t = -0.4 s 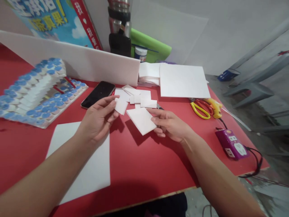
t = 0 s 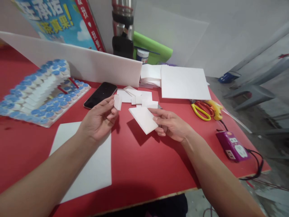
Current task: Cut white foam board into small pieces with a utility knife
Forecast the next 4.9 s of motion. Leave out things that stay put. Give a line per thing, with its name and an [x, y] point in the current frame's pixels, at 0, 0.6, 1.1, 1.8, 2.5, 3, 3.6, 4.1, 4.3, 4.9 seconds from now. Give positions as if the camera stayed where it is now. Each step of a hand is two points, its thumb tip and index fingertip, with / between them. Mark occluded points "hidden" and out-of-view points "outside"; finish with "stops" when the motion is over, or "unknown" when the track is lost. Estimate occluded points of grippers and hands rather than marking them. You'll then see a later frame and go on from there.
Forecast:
square white foam board piece: [144, 119] [140, 128] [142, 131] [140, 124] [140, 122] [147, 123] [141, 126] [144, 141] [146, 142] [153, 137]
small glossy white rectangular piece: [118, 102] [120, 106] [130, 120] [123, 112] [116, 119] [122, 125] [120, 122] [121, 116] [118, 114] [121, 118]
left hand: [116, 102]/[117, 97] [118, 100]/[115, 97] [130, 111]/[130, 111] [119, 105]/[117, 102] [126, 109]/[125, 106] [135, 120]/[133, 111] [128, 113]/[129, 106] [126, 111]/[124, 102] [122, 108]/[121, 101] [128, 112]/[127, 106]
right hand: [151, 118]/[145, 109] [145, 128]/[149, 120] [142, 140]/[137, 121] [137, 134]/[137, 121] [146, 133]/[141, 116] [154, 128]/[152, 112] [152, 135]/[146, 121] [143, 139]/[149, 126] [146, 140]/[139, 124] [145, 137]/[150, 125]

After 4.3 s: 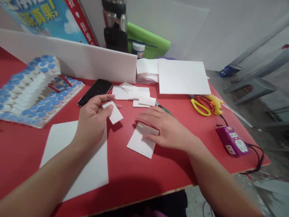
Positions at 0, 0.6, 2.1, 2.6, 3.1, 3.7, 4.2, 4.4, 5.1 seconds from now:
square white foam board piece: [143, 140] [150, 134] [143, 133] [141, 126] [139, 126] [141, 128] stops
small glossy white rectangular piece: [113, 112] [116, 116] hidden [121, 136] [131, 131] [142, 127] [143, 127] stops
large white foam board sheet: [75, 157] [75, 157] [75, 157] [67, 152] [71, 153] [74, 154] stops
left hand: [116, 106]/[115, 98] [123, 110]/[122, 103] [149, 148]/[140, 128] [121, 145]/[133, 125] unknown
right hand: [142, 138]/[135, 121] [142, 135]/[147, 122] [157, 113]/[147, 104] [146, 140]/[138, 113] [144, 141]/[138, 113] [149, 137]/[138, 109] [150, 135]/[138, 111] stops

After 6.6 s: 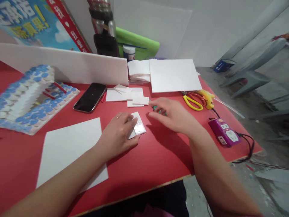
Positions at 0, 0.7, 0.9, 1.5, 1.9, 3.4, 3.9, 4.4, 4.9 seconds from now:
green utility knife: [158, 110] [160, 112] [161, 110] [147, 119] [144, 120] [146, 121] [143, 122] [144, 124] [148, 130]
right hand: [151, 115]/[148, 109] [161, 115]/[165, 116] [165, 116]/[165, 116] [153, 127]/[148, 114] [149, 128]/[142, 110] [148, 124]/[142, 114] [146, 128]/[142, 120] [150, 130]/[145, 125] [155, 137]/[148, 128]

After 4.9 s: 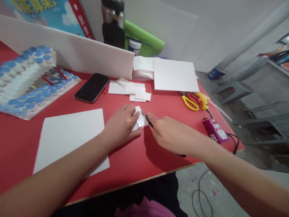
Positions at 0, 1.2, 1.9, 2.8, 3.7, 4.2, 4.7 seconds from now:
green utility knife: [150, 123] [157, 139] [150, 112] [144, 106] [145, 115] [144, 115] [147, 119]
right hand: [157, 129]/[149, 122] [172, 159]/[158, 133] [146, 124]/[152, 118] [142, 109]/[146, 112] [151, 124]/[144, 106] [151, 124]/[144, 106] [156, 128]/[146, 111]

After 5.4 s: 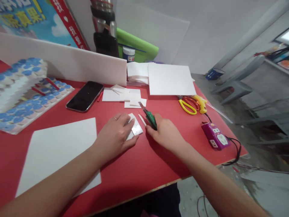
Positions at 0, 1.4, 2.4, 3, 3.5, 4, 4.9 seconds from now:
small glossy white rectangular piece: [136, 125] [136, 129] [131, 131] [130, 131] [130, 131] [130, 131] [134, 135]
green utility knife: [150, 118] [132, 108] [155, 124] outside [79, 215] [77, 212] [150, 121]
large white foam board sheet: [62, 158] [62, 158] [62, 158] [46, 154] [33, 155] [24, 156] [30, 162]
thin white foam strip: [142, 120] [151, 115] stops
left hand: [137, 131]/[135, 126] [136, 136]/[134, 126] [127, 143]/[132, 141] [129, 143]/[133, 144] [127, 143]/[133, 144] [126, 144]/[132, 143] [127, 137]/[131, 137]
right hand: [149, 126]/[153, 124] [134, 118]/[135, 113] [145, 133]/[153, 132] [92, 212]/[79, 211] [93, 209]/[83, 200] [90, 206]/[89, 194] [148, 126]/[149, 127]

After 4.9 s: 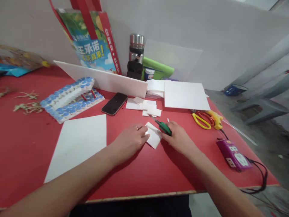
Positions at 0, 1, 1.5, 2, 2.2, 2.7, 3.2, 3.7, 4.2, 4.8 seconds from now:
small glossy white rectangular piece: [150, 137] [146, 137] [146, 138] [147, 134] [146, 132] [147, 133] [146, 134] [146, 133] stops
green utility knife: [164, 128] [163, 136] [163, 143] [163, 139] [162, 137] [157, 125] [154, 126] [154, 127] [153, 127] [164, 129]
left hand: [145, 138]/[147, 139] [149, 144]/[148, 136] [149, 144]/[148, 137] [151, 143]/[149, 137] [148, 139]/[149, 135] [144, 132]/[149, 134] [145, 132]/[148, 135] [138, 128]/[145, 128] [144, 138]/[148, 136] [150, 139]/[149, 133]
right hand: [162, 132]/[164, 133] [159, 138]/[158, 136] [160, 144]/[157, 134] [160, 141]/[157, 133] [160, 139]/[158, 132] [150, 134]/[150, 132] [151, 137]/[149, 133] [151, 137]/[151, 135] [151, 137]/[151, 135] [165, 133]/[162, 135]

